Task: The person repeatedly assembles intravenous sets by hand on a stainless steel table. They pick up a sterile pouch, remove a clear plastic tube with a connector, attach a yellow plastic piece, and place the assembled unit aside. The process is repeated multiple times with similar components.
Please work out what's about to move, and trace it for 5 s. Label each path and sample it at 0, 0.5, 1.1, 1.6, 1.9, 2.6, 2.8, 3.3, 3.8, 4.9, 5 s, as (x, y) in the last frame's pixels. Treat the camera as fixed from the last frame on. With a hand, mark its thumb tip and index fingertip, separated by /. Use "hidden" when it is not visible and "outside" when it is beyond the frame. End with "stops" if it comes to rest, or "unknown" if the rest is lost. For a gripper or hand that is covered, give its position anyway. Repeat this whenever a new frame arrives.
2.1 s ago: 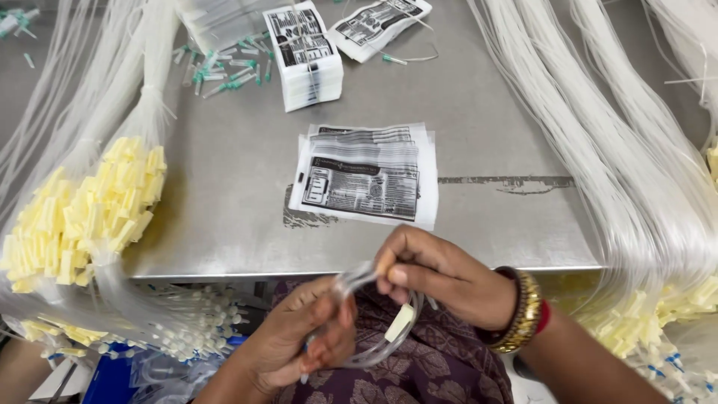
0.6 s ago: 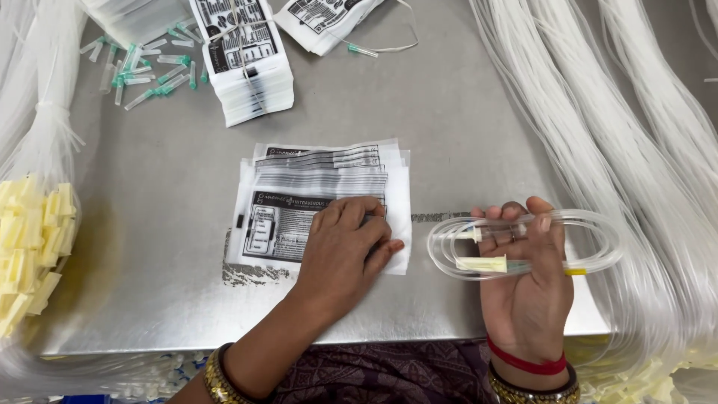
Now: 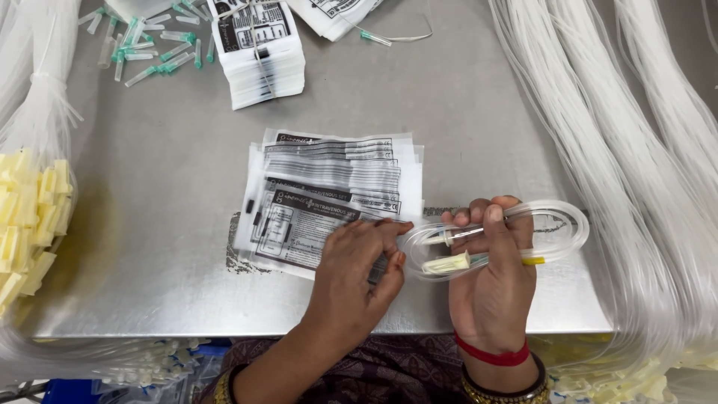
clear IV tube set with yellow clamp: (491, 239) (485, 250) (432, 301) (353, 332) (314, 349) hidden hidden hidden hidden hidden hidden
printed plastic pouch: (314, 233) (317, 272) (297, 308) (287, 346) (295, 343) hidden hidden hidden hidden hidden hidden
clear IV tube set with yellow clamp: hidden hidden hidden hidden hidden hidden hidden (427, 380) (352, 365) (345, 363) (368, 381)
left hand: (399, 259)/(394, 256) (412, 280)/(409, 279) (399, 303)/(401, 294) (394, 349)/(399, 337) (410, 381)/(429, 325) (185, 394)/(173, 374) outside/(292, 383) outside/(404, 392) (298, 352)/(334, 365) outside outside
right hand: (495, 210)/(493, 206) (497, 220)/(480, 217) (412, 292)/(429, 233) (433, 320)/(449, 261) (410, 365)/(412, 349) (537, 378)/(529, 363) (526, 357)/(519, 343) (486, 352)/(475, 318) outside (420, 354)/(414, 341) (484, 286)/(468, 281)

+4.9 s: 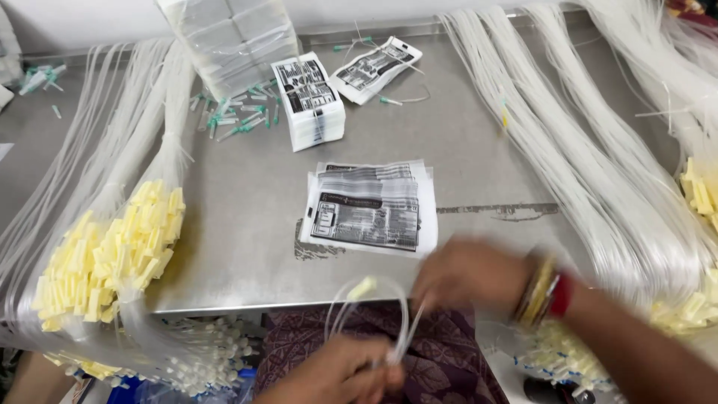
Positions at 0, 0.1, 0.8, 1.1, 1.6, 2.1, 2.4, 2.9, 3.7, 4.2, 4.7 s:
clear IV tube set with yellow clamp: (370, 318) (389, 332) (377, 296) (388, 289) (447, 257) (502, 208) (491, 205) (460, 205) (446, 236) (435, 249) (394, 263)
printed plastic pouch: (367, 220) (367, 220) (367, 220) (367, 220) (367, 220) (355, 209) (352, 211) (353, 212) (351, 239) (344, 247) (340, 275)
left hand: (381, 352)/(382, 362) (342, 375)/(349, 378) (366, 301)/(357, 269) (395, 306)/(417, 279) (426, 286)/(426, 305) (421, 229)/(409, 223) (406, 232)/(406, 226) (411, 232)/(408, 227) (412, 242)/(413, 248) (408, 248)/(410, 252) (406, 253)/(407, 261)
right hand: (425, 305)/(420, 302) (468, 257)/(458, 259) (388, 251)/(381, 253) (392, 232)/(379, 219) (440, 230)/(425, 242) (512, 188)/(501, 185) (496, 183)/(486, 183) (458, 180)/(456, 183) (461, 220)/(433, 207) (424, 238)/(439, 203) (442, 265)/(456, 245)

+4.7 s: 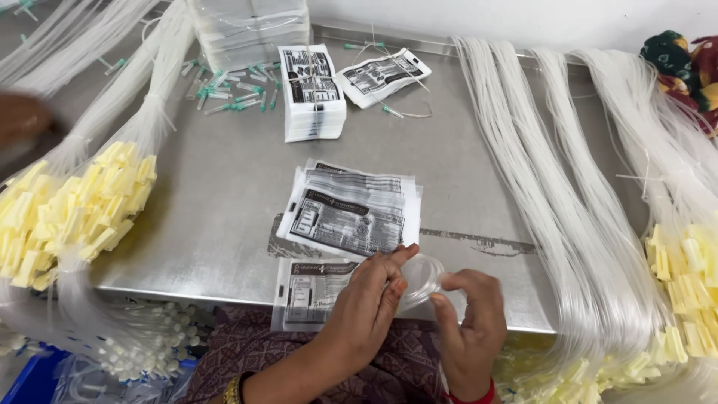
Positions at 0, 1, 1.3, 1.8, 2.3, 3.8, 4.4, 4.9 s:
clear IV tube set with yellow clamp: hidden hidden (402, 363) (415, 358) (381, 391) (303, 363) (177, 270) (368, 356)
left hand: (406, 280)/(402, 287) (161, 360)/(157, 348) (349, 393)/(348, 331) (357, 383)/(375, 339) outside/(373, 367) (234, 383)/outside (157, 304)/(158, 337) (330, 339)/(339, 354)
right hand: (434, 296)/(451, 276) (483, 328)/(483, 316) (417, 377)/(415, 353) (447, 365)/(441, 333) (410, 381)/(414, 367) (507, 302)/(500, 301) (440, 323)/(425, 325) (392, 307)/(386, 304)

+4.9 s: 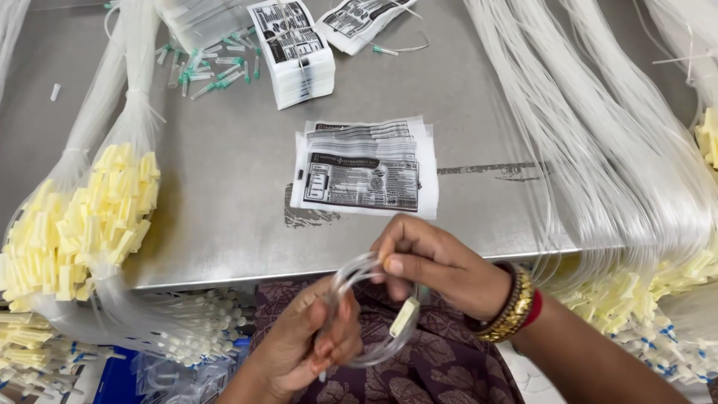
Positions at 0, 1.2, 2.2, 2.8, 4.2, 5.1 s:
clear IV tube set with yellow clamp: (374, 312) (487, 182) (509, 165) (489, 170) (441, 202) hidden
printed plastic pouch: (362, 183) (362, 183) (352, 178) (358, 175) (366, 206) hidden
left hand: (332, 301)/(345, 314) (427, 210)/(419, 204) (415, 192)/(413, 190) (423, 191)/(423, 185) (439, 208)/(437, 209) (212, 353)/(201, 335)
right hand: (389, 260)/(386, 259) (475, 167)/(474, 168) (518, 142)/(507, 141) (478, 148)/(477, 151) (464, 203)/(467, 164) (492, 291)/(493, 289)

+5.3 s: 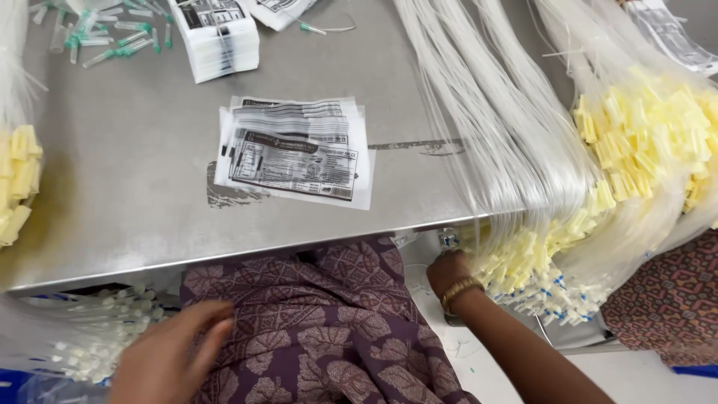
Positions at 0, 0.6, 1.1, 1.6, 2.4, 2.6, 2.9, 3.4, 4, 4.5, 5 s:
clear IV tube set with yellow clamp: hidden (440, 266) (306, 288) (271, 186) (246, 240) (233, 261) (256, 233) (274, 236) (323, 259) (370, 257) (439, 166)
printed plastic pouch: (294, 164) (294, 164) (294, 164) (294, 164) (294, 164) (294, 164) (294, 164) (294, 164) (294, 164) (294, 164) (276, 168)
left hand: (232, 326)/(224, 306) (392, 289)/(393, 260) (292, 310)/(289, 270) (145, 307)/(181, 295) (269, 257)/(279, 274) (143, 285)/(165, 279) (261, 271)/(271, 269) (273, 255)/(288, 277) (339, 292)/(336, 250) (345, 306)/(362, 303) (363, 195)/(342, 180)
right hand: (440, 277)/(445, 273) (464, 261)/(462, 252) (317, 296)/(316, 280) (375, 171)/(365, 157) (319, 283)/(320, 276) (395, 154)/(391, 158) (324, 286)/(324, 275) (316, 254)/(317, 248) (347, 220)/(332, 209) (348, 261)/(330, 259) (444, 144)/(434, 141)

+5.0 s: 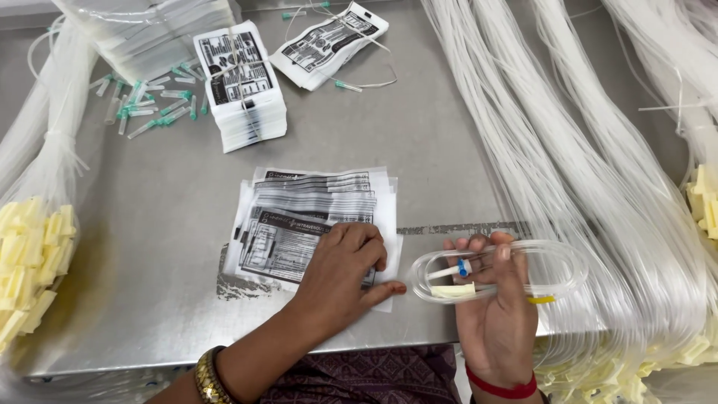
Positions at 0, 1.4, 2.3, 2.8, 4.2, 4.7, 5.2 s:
clear IV tube set with yellow clamp: (499, 273) (423, 308) (351, 398) (216, 399) hidden hidden hidden
printed plastic pouch: (309, 249) (309, 291) (308, 379) (218, 395) hidden hidden hidden
clear IV tube set with yellow clamp: hidden hidden hidden hidden (351, 356) (296, 367) (297, 359)
left hand: (401, 291)/(378, 269) (386, 302)/(391, 303) (390, 402)/(382, 394) outside/(190, 391) (330, 395)/outside outside (246, 372)/(261, 374)
right hand: (506, 246)/(493, 237) (454, 306)/(476, 241) outside (428, 372)/(418, 369) outside (346, 396)/(356, 387) (398, 339)/(397, 336)

